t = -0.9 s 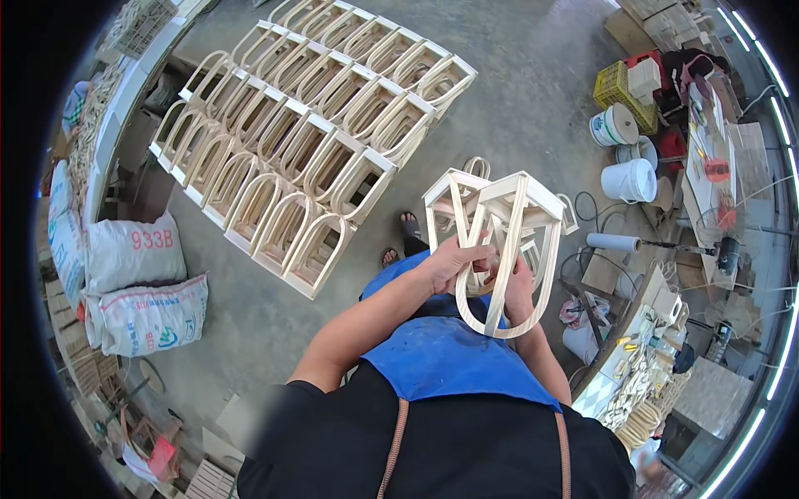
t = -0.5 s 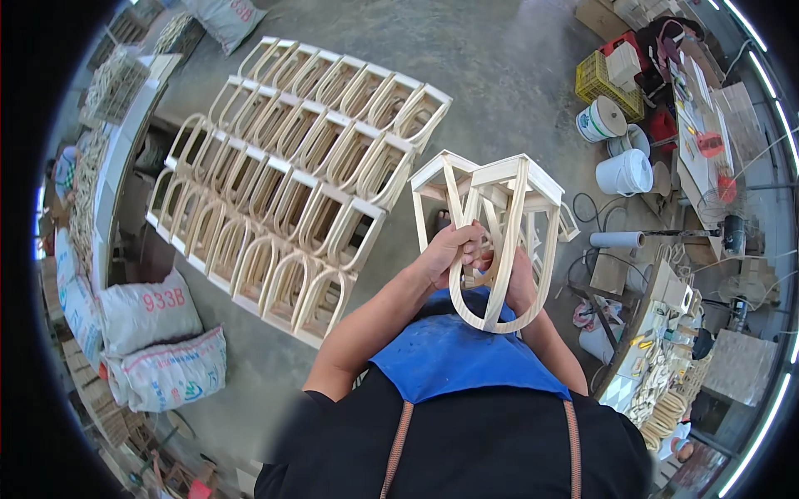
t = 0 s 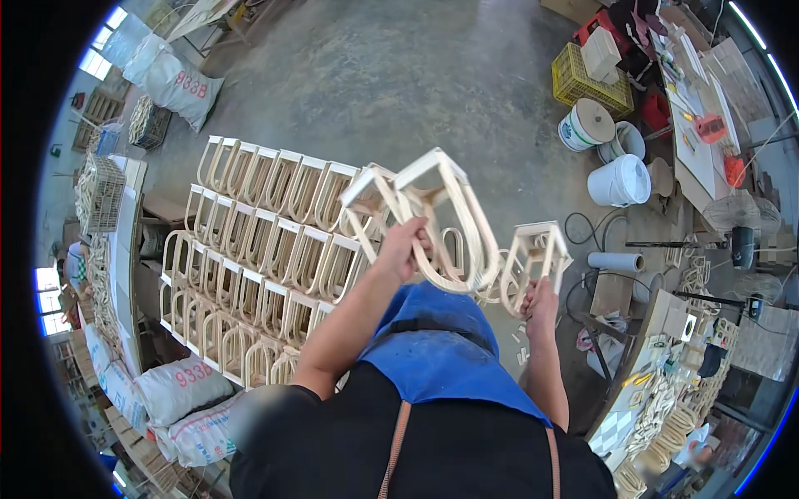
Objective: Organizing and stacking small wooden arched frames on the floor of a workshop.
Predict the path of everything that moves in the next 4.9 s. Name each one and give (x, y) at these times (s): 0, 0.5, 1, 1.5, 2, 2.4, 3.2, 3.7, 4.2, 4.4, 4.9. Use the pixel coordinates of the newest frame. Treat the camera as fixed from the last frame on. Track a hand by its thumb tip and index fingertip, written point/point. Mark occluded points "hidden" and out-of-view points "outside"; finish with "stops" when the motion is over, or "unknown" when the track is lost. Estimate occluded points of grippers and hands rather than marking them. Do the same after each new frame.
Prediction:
wooden arched frame: (533, 266) (567, 141) (431, 18) (325, 25) (241, 74) (189, 155) (188, 212) (189, 215) (184, 211) stops
wooden arched frame: (447, 222) (415, 109) (366, 78) (340, 125) (325, 141) (314, 138) (302, 87) (288, 94) (277, 116) (251, 144) (195, 143)
wooden arched frame: (377, 216) (362, 126) (334, 120) (356, 159) (357, 155) (343, 138) (312, 53) (299, 61) (292, 93) (263, 149) (207, 169)
left hand: (415, 218)/(414, 225) (402, 113)/(403, 117) (359, 87)/(359, 93) (345, 130)/(351, 128) (333, 145)/(340, 143) (324, 138)/(327, 134) (303, 84)/(304, 82) (288, 89)/(291, 88) (279, 115)/(282, 115) (253, 139)/(259, 138) (206, 158)/(211, 148)
right hand: (543, 282)/(531, 285) (595, 147)/(584, 141) (456, 12)/(448, 18) (335, 18)/(335, 28) (256, 62)/(257, 68) (210, 141)/(210, 141) (201, 197)/(203, 197) (201, 200)/(205, 202) (194, 188)/(196, 192) (209, 142)/(212, 140) (187, 125)/(190, 129)

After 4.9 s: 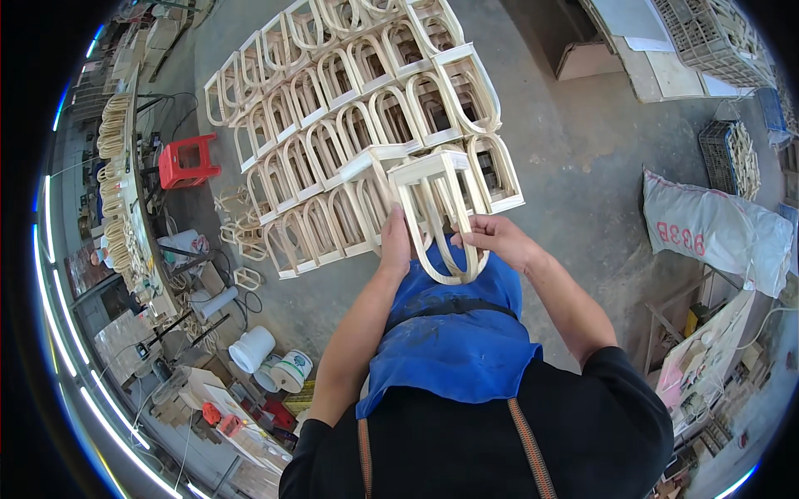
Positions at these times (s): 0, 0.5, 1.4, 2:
wooden arched frame: (439, 215) (516, 182) (497, 171) (497, 170)
wooden arched frame: (378, 197) (350, 236) (348, 286) (352, 281)
left hand: (397, 208)/(412, 221) (337, 243)/(355, 253) (335, 291)/(352, 298) (338, 289)/(356, 296)
right hand: (467, 239)/(457, 235) (504, 213)/(508, 216) (486, 193)/(486, 195) (487, 191)/(486, 190)

